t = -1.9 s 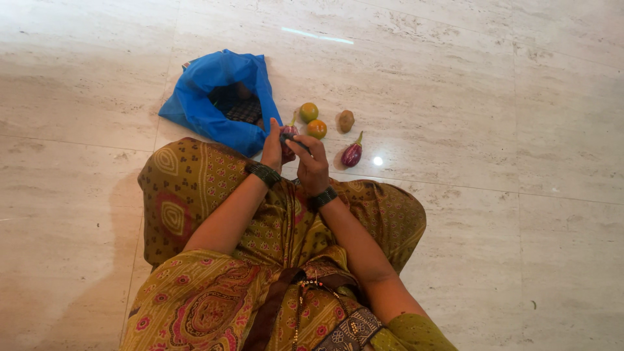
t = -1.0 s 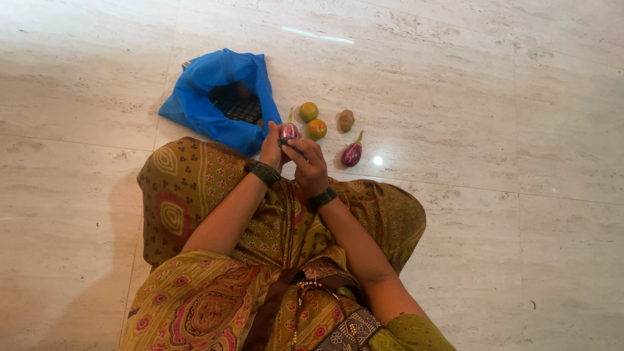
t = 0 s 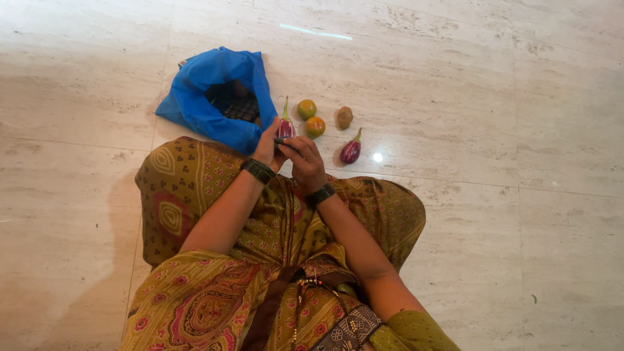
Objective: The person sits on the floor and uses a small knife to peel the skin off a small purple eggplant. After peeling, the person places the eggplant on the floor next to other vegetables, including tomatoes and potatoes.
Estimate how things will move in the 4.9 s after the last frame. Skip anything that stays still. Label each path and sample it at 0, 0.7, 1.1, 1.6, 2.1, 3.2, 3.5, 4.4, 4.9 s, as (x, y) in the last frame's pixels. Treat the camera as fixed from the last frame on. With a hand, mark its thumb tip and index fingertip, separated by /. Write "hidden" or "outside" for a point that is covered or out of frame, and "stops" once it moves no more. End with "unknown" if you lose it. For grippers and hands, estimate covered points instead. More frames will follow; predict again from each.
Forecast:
small striped purple eggplant: (286, 132) (284, 130) (292, 147) (283, 132) (294, 146) (289, 130) (282, 131) (283, 130) (291, 140)
small dark blue peeling tool: (280, 141) (282, 143) (295, 136) (281, 146) (299, 129) (283, 139) (278, 147) (280, 144) (289, 137)
left hand: (275, 119)/(287, 124) (273, 118)/(287, 118) (291, 125)/(302, 122) (272, 117)/(286, 119) (288, 126)/(296, 128) (273, 121)/(293, 128) (271, 115)/(284, 120) (273, 118)/(286, 122) (282, 125)/(295, 130)
right hand: (294, 152)/(284, 144) (293, 152)/(283, 145) (307, 142)/(297, 136) (293, 154)/(280, 148) (310, 139)/(300, 128) (295, 149)/(285, 142) (291, 153)/(281, 150) (295, 150)/(284, 146) (301, 146)/(293, 140)

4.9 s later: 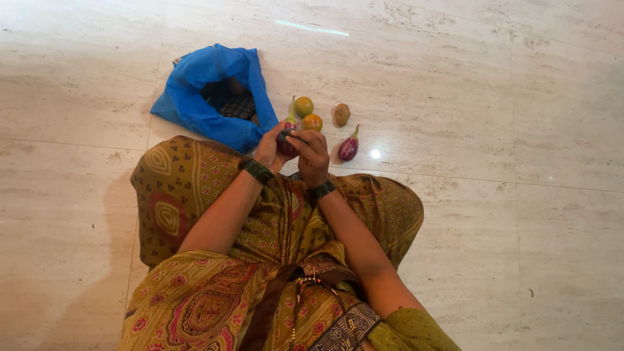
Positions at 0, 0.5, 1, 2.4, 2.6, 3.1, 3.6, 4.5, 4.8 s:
small striped purple eggplant: (288, 137) (289, 134) (281, 127) (294, 143) (288, 136) (287, 134) (287, 132) (280, 131) (277, 125)
small dark blue peeling tool: (286, 135) (289, 137) (281, 138) (299, 127) (287, 132) (288, 138) (285, 132) stops
left hand: (279, 122)/(292, 127) (283, 121)/(290, 124) (264, 118)/(284, 121) (289, 123)/(300, 119) (278, 120)/(292, 119) (282, 118)/(292, 119) (277, 121)/(289, 126) (269, 119)/(286, 124) (263, 111)/(277, 121)
right hand: (298, 143)/(289, 137) (302, 140)/(295, 137) (292, 148)/(283, 144) (311, 135)/(302, 125) (298, 142)/(290, 135) (300, 142)/(292, 140) (298, 143)/(288, 136) (293, 145)/(283, 138) (292, 146)/(283, 137)

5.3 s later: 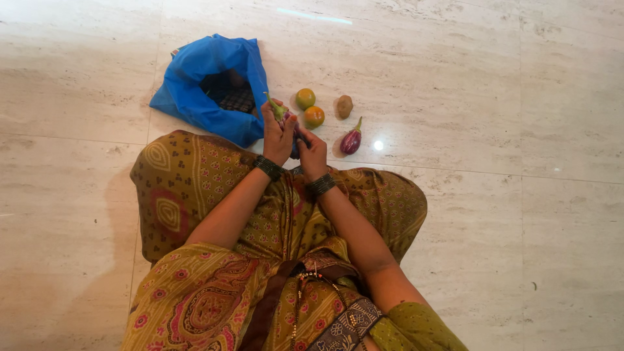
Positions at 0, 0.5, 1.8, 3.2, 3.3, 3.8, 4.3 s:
small striped purple eggplant: (286, 117) (304, 125) (333, 126) (334, 130) stops
small dark blue peeling tool: (299, 139) (313, 137) (343, 130) (331, 101) (337, 110) hidden hidden
small brown potato: (344, 106) (344, 106) (344, 106) (324, 81) (329, 84) stops
left hand: (293, 114)/(280, 103) (293, 114)/(302, 108) (284, 107)/(297, 112) (267, 100)/(279, 101) (267, 100)/(280, 101) (271, 104)/(286, 107) (272, 104)/(288, 108)
right hand: (299, 142)/(295, 128) (298, 136)/(313, 128) (325, 129)/(360, 123) (329, 89)/(334, 82) (331, 101)/(334, 94) (326, 145)/(338, 121) (327, 142)/(344, 120)

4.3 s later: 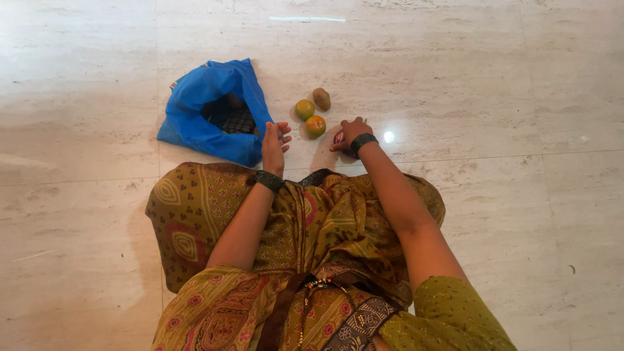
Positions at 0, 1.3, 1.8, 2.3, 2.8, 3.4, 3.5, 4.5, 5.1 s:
small dark blue peeling tool: hidden (297, 136) (261, 140) (227, 144) (268, 145) (315, 146) (315, 143) (287, 144) (295, 117)
blue cloth bag: (215, 111) (218, 116) (208, 114) (165, 133) (174, 127) (176, 134) (175, 132) (173, 131) (165, 139)
greenish-yellow tomato: (304, 109) (304, 109) (304, 109) (304, 109) (304, 109) (299, 111) (300, 109) (284, 102) (281, 107)
orange tomato: (315, 126) (315, 126) (315, 126) (315, 126) (315, 126) (308, 129) (306, 128) (277, 125) (280, 129)
left hand: (269, 125)/(286, 125) (210, 102)/(177, 86) (159, 113)/(161, 90) (115, 145)/(103, 111) (180, 138)/(175, 128) (175, 115)/(167, 110) (177, 118)/(168, 113) (193, 129)/(182, 114) (228, 107)/(240, 121)
right hand: (331, 152)/(345, 126) (287, 123)/(294, 99) (237, 140)/(251, 113) (221, 127)/(223, 126) (226, 133)/(242, 129) (306, 139)/(298, 98) (308, 139)/(291, 100) (272, 144)/(276, 93) (295, 111)/(292, 109)

